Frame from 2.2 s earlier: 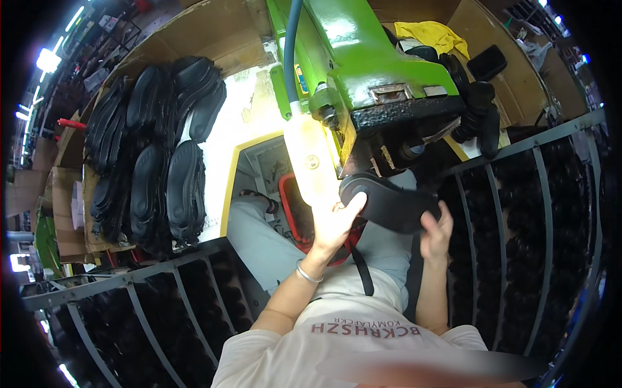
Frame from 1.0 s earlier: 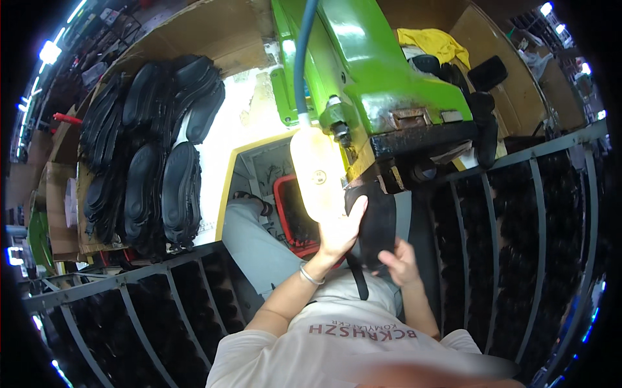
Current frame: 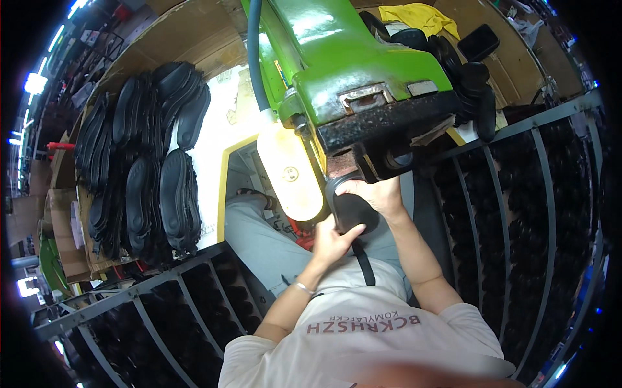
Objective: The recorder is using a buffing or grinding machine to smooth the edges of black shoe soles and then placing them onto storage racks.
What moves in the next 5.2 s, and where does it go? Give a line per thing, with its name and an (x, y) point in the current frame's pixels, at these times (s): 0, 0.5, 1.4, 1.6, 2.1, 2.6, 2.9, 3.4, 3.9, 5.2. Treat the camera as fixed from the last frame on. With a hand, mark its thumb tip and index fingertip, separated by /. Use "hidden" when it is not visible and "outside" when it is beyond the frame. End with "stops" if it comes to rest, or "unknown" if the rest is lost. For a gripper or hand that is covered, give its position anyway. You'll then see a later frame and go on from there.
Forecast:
black shoe sole: (352, 208) (359, 216) (380, 1) (383, 24) stops
black shoe sole: (485, 114) (485, 114) (485, 108) (488, 114) (430, 40) (417, 38) (417, 38) (417, 38) hidden hidden
left hand: (360, 227)/(354, 221) (339, 233)/(334, 223) (382, 23)/(362, 9) (370, 22)/(358, 13) (367, 32)/(357, 25) (364, 29)/(350, 24) (432, 90)/(423, 84) (439, 63)/(430, 63) (450, 50)/(452, 61) unknown
right hand: (336, 187)/(359, 143) (385, 191)/(384, 188) (476, 119)/(499, 116) (484, 123)/(496, 124) (427, 51)/(450, 50) (416, 48)/(441, 57) (501, 102)/(494, 107) (446, 117)/(484, 103) (494, 78)/(476, 80) unknown

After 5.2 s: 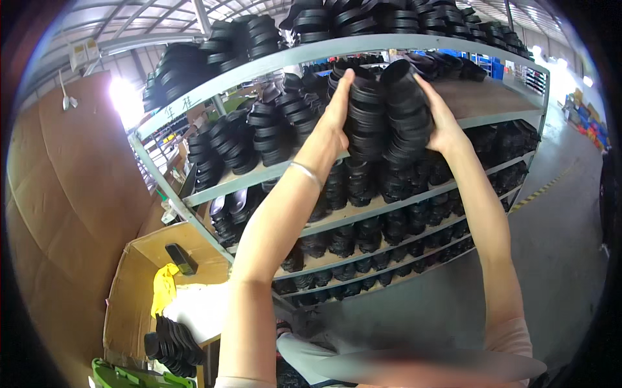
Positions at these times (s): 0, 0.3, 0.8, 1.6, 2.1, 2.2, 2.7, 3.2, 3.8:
black shoe sole: hidden hidden hidden (170, 330) (220, 313) (231, 316) (428, 240) hidden hidden
double stack of black soles: (387, 114) (368, 106) hidden hidden hidden hidden (354, 111) stops
double stack of black soles: (173, 347) (173, 347) (173, 347) (183, 343) (224, 325) (231, 324) (386, 242) (480, 123) (431, 93)
left hand: (347, 71)/(381, 97) (338, 74)/(365, 92) (271, 237)/(251, 221) (155, 349)/(166, 355) (200, 337)/(198, 344) (213, 340)/(216, 338) (351, 278)/(309, 226) (452, 65)/(453, 96) (399, 61)/(412, 78)
right hand: (420, 82)/(396, 93) (384, 70)/(368, 86) (396, 101)/(400, 91) (164, 320)/(177, 329) (218, 300)/(215, 307) (239, 306)/(237, 307) (456, 225)/(422, 213) (505, 92)/(481, 96) (438, 66)/(426, 76)

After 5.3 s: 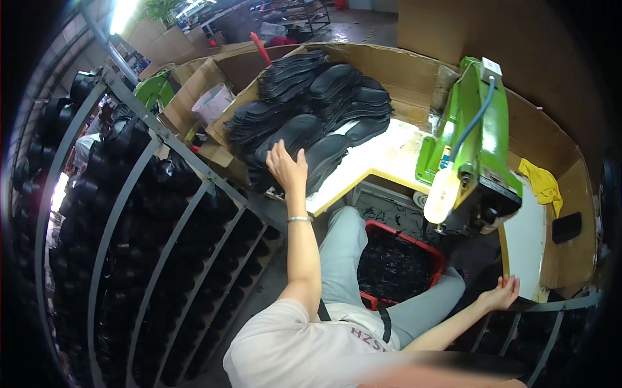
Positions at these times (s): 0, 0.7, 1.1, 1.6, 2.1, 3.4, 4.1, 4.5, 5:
black shoe sole: (290, 138) (390, 279) (419, 278) (442, 274) (403, 270) (393, 272) hidden hidden hidden
black shoe sole: (325, 157) (325, 157) (325, 157) (325, 157) (325, 157) (325, 157) (324, 158) (395, 268) (432, 280)
left hand: (302, 150)/(287, 142) (383, 272)/(392, 230) (443, 261)/(441, 258) (426, 251)/(426, 243) (391, 270)/(398, 258) (378, 264)/(372, 255) (318, 177)/(305, 159) (377, 264)/(395, 244) (441, 267)/(444, 263)
right hand: (511, 279)/(514, 279) (397, 293)/(402, 280) (391, 293)/(402, 281) (468, 286)/(477, 279) (433, 249)/(446, 241) (439, 251)/(457, 238) (500, 265)/(503, 265) (420, 282)/(418, 271) (411, 295)/(426, 286)

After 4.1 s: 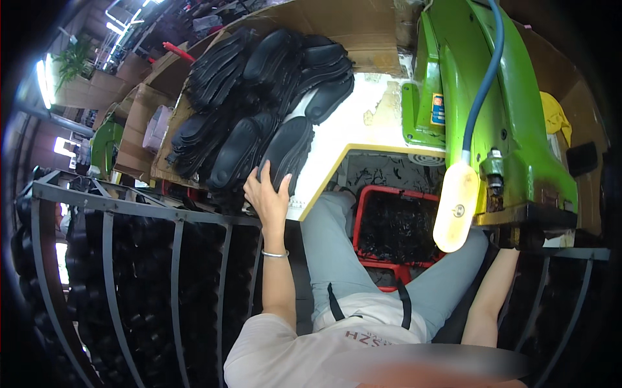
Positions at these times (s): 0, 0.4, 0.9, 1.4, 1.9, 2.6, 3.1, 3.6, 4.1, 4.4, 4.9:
black shoe sole: (286, 153) (404, 263) (449, 265) (444, 262) (438, 245) (430, 256) (434, 261) (455, 250) (419, 252) (435, 261) (528, 158)
left hand: (287, 177)/(264, 162) (384, 266)/(400, 242) (460, 252)/(463, 244) (444, 249)/(439, 246) (404, 239)/(403, 224) (433, 237)/(434, 228) (436, 236)/(435, 228) (432, 240)/(433, 226) (381, 252)/(366, 245) (416, 281)/(414, 269) (274, 185)/(262, 173)
right hand: (520, 211)/(523, 208) (439, 262)/(434, 248) (431, 282)/(446, 265) (443, 294)/(457, 275) (474, 246)/(486, 230) (468, 239)/(477, 233) (424, 280)/(434, 262) (501, 245)/(506, 233) (440, 240)/(450, 221) (453, 236)/(464, 228) (525, 177)/(533, 179)

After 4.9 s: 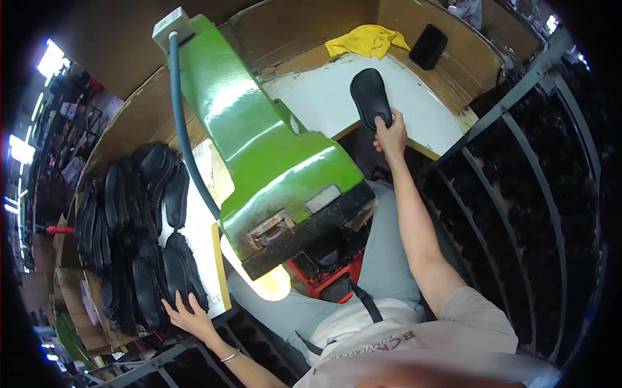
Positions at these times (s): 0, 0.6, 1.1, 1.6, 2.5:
black shoe sole: (179, 275) (285, 285) (358, 260) (366, 245) (349, 258)
left hand: (191, 297)/(176, 294) (278, 313)/(250, 289) (356, 249)/(354, 241) (335, 247)/(330, 243) (336, 241)/(322, 228)
right hand: (378, 117)/(389, 110) (334, 232)/(320, 227) (375, 283)/(373, 264) (405, 236)/(406, 212) (337, 250)/(345, 210)

